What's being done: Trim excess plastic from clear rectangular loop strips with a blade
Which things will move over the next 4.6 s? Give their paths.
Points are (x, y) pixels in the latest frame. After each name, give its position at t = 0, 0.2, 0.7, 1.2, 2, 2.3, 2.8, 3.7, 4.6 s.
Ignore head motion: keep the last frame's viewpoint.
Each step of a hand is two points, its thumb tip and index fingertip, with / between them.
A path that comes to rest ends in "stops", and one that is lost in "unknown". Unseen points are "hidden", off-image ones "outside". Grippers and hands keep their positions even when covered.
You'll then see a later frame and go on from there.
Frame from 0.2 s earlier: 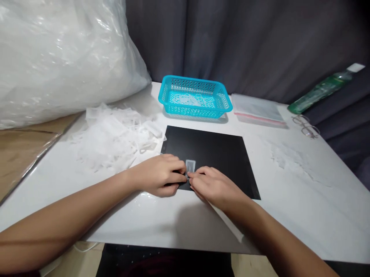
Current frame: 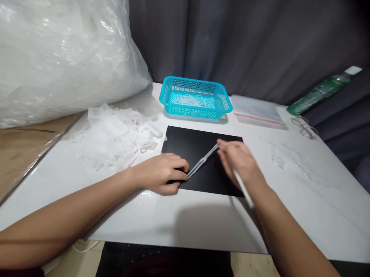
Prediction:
white craft knife: (240, 182) (275, 152) (227, 181) (240, 200) (231, 198) (227, 199) (247, 182) (244, 181) (236, 204)
clear rectangular plastic loop: (189, 172) (190, 170) (190, 171) (192, 175) (194, 167) (188, 178) (196, 170) (192, 168) (194, 167)
left hand: (177, 181)/(187, 182) (178, 182)/(188, 183) (186, 174)/(187, 176) (177, 189)/(197, 190) (192, 170)/(189, 169) (196, 177)/(191, 176) (188, 172)/(188, 174) (184, 172)/(187, 176) (188, 171)/(190, 175)
right hand: (222, 155)/(217, 148) (261, 143)/(263, 142) (201, 166)/(201, 172) (204, 182)/(221, 186) (205, 172)/(218, 185) (202, 177)/(214, 189) (216, 163)/(210, 157) (208, 168)/(211, 175) (209, 173)/(203, 168)

